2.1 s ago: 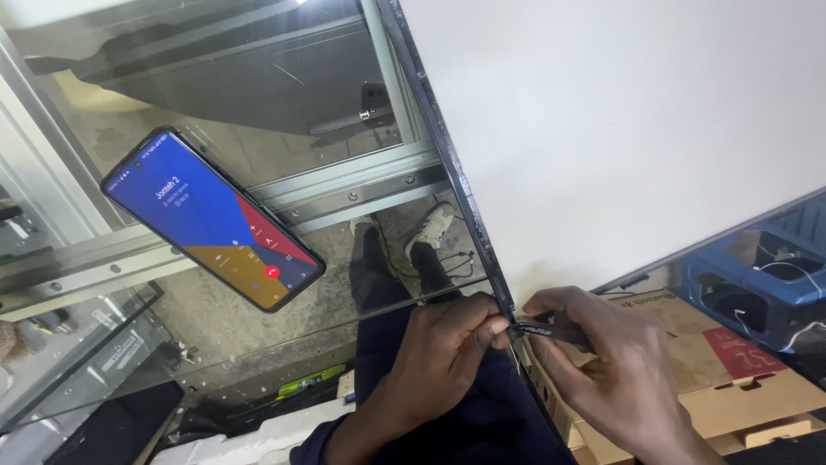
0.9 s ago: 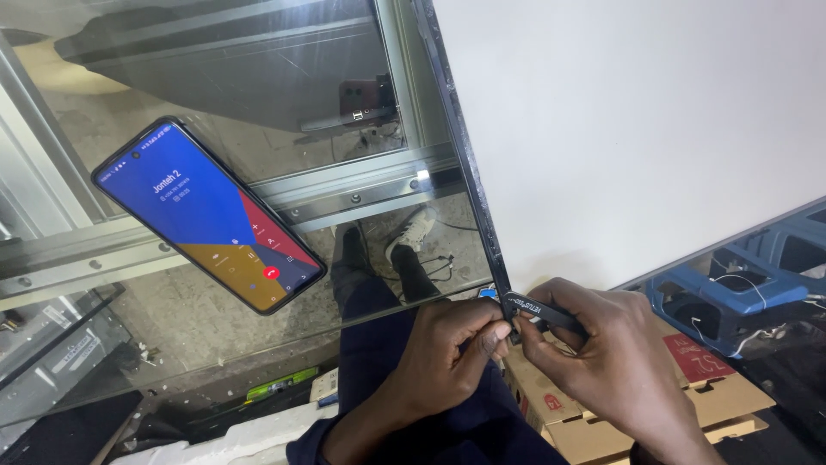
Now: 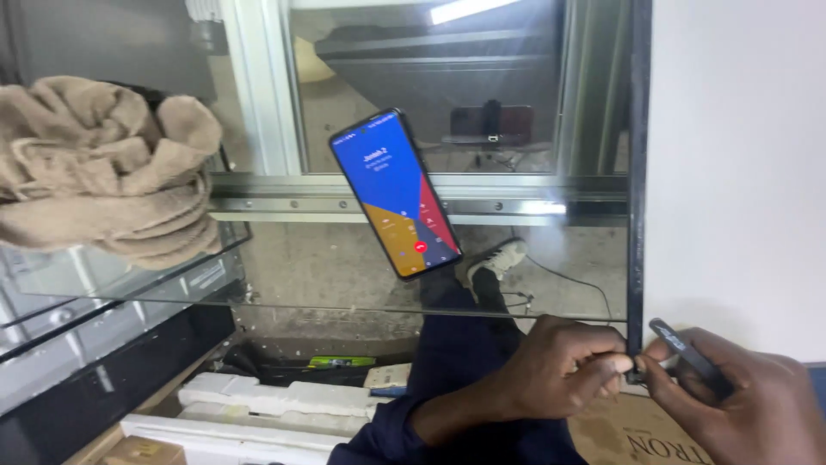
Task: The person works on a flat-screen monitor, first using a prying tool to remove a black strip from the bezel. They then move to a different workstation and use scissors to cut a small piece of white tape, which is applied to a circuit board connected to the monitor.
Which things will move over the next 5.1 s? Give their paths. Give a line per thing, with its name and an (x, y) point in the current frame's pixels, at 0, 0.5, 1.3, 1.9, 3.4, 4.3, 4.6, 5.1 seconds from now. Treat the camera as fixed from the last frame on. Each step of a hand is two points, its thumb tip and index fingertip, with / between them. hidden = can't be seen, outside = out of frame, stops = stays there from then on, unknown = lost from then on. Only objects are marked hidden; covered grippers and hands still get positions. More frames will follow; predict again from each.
white flat-screen monitor panel with black frame: (736, 181) (736, 181) (736, 181) (736, 181) outside outside stops
black tweezers (prying tool): (697, 362) (695, 348) (686, 364) (682, 361) (811, 435) (806, 458) (761, 448) (765, 445)
left hand: (631, 355)/(607, 383) (625, 349)/(611, 371) (635, 355)/(615, 383) (637, 356)/(616, 387) (676, 387)/(663, 405) (673, 344)/(654, 360) (678, 347)/(653, 360) (680, 344)/(654, 361)
right hand: (648, 368)/(660, 366) (648, 357)/(661, 360) (636, 360)/(658, 377) (638, 363)/(647, 375) (778, 418)/(769, 444) (763, 425)/(728, 408) (699, 394)/(690, 395) (697, 387)/(705, 388)

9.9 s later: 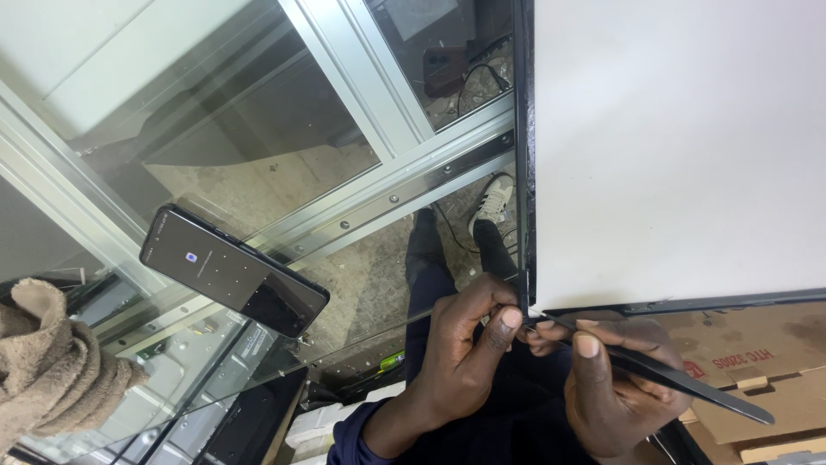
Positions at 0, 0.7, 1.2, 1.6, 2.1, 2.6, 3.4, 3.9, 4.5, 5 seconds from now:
black tweezers (prying tool): (656, 369) (647, 369) (646, 366) (644, 363) (644, 361) (696, 423) (564, 304) (542, 284) (523, 281) (524, 276)
left hand: (516, 312)/(519, 326) (511, 312)/(517, 325) (532, 331)/(506, 327) (516, 322)/(506, 304) (501, 311)/(505, 313) (500, 303)/(501, 311) (500, 302)/(503, 308) (505, 300)/(513, 298) (503, 299)/(507, 306) (500, 294)/(506, 299)
right hand: (581, 328)/(589, 330) (574, 332)/(581, 330) (571, 333)/(576, 330) (569, 331)/(570, 322) (570, 331)/(571, 322) (632, 390)/(596, 420) (535, 310)/(520, 253) (532, 298)/(506, 280) (532, 296)/(509, 293) (525, 288)/(516, 302)

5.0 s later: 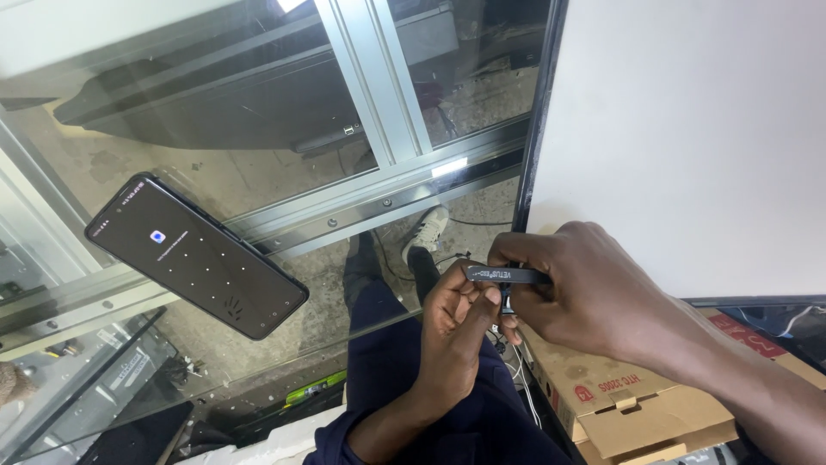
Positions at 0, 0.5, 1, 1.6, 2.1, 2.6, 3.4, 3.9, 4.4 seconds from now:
black tweezers (prying tool): (516, 275) (524, 274) (515, 269) (520, 269) (641, 248) (670, 316) (631, 325) (632, 324) (643, 340)
left hand: (499, 289)/(499, 295) (501, 292)/(500, 301) (497, 291)/(506, 283) (501, 292)/(499, 296) (495, 304)/(498, 299) (507, 317)/(517, 326) (502, 321)/(511, 324) (501, 321)/(510, 326) (511, 321)/(513, 335)
right hand: (517, 285)/(508, 298) (514, 294)/(484, 275) (513, 291)/(510, 304) (523, 279)/(520, 309) (594, 266)/(560, 271) (636, 308)/(602, 314) (549, 314)/(557, 311) (551, 313)/(557, 310) (562, 331)/(570, 330)

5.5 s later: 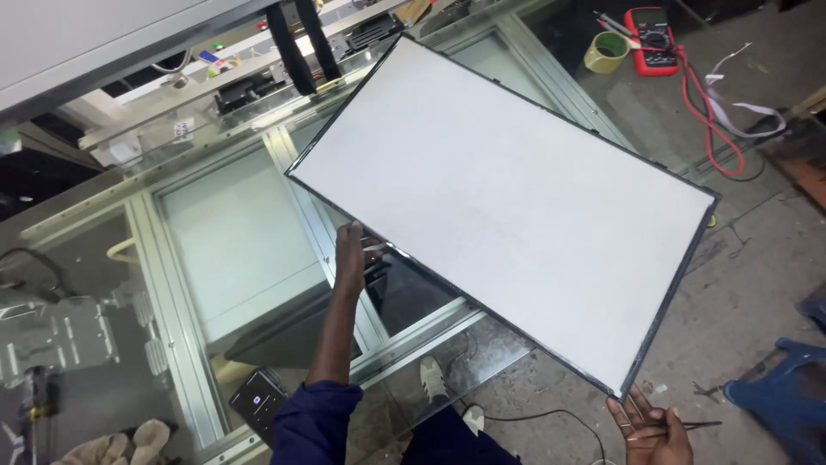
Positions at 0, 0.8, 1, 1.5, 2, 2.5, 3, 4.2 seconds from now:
white flat-screen monitor panel with black frame: (506, 207) (487, 218) (503, 217) (442, 313) stops
black tweezers (prying tool): (678, 428) (757, 319) (781, 295) (488, 347) (449, 394) (440, 390) (447, 395) (446, 396)
left hand: (356, 223)/(361, 222) (402, 323)/(412, 333) (446, 347)/(460, 353) (448, 407)/(459, 404) (388, 403)/(395, 409) (390, 404)/(394, 410) (387, 400)/(394, 404) (385, 399)/(393, 405)
right hand: (678, 402)/(658, 412) (766, 301)/(747, 312) (806, 278)/(780, 280) (475, 343)/(475, 364) (424, 401)/(431, 401) (417, 398)/(421, 394) (424, 399)/(429, 397) (423, 401)/(431, 398)

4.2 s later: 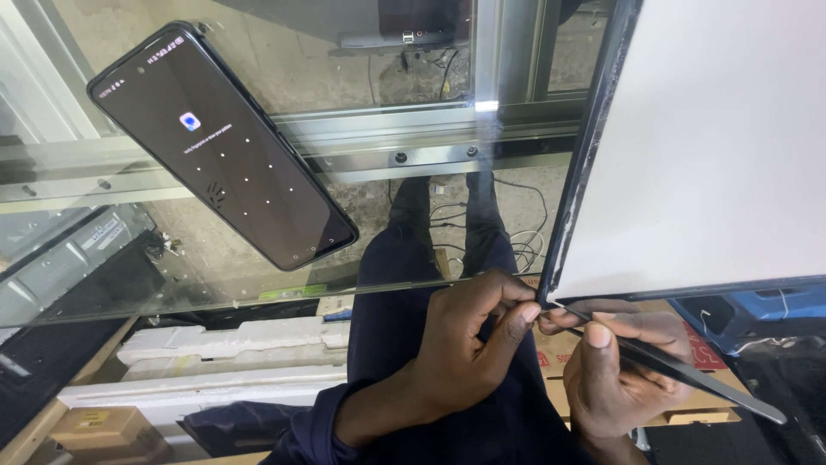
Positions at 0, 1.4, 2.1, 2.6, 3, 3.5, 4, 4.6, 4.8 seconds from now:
black tweezers (prying tool): (669, 364) (667, 365) (668, 361) (660, 356) (658, 349) (671, 344) (713, 373) (618, 296) (617, 288)
left hand: (534, 307)/(535, 313) (534, 307)/(538, 313) (534, 307)/(536, 315) (542, 314)/(538, 308) (537, 307)/(551, 297) (526, 295)/(531, 295) (523, 293)/(527, 296) (527, 290)/(528, 290) (526, 293)/(527, 289)
right hand: (591, 323)/(600, 316) (594, 322)/(600, 318) (595, 322)/(602, 317) (590, 326)/(602, 323) (585, 323)/(597, 315) (611, 333)/(603, 319) (642, 332)/(601, 354) (554, 299)/(570, 297) (552, 296)/(572, 299)

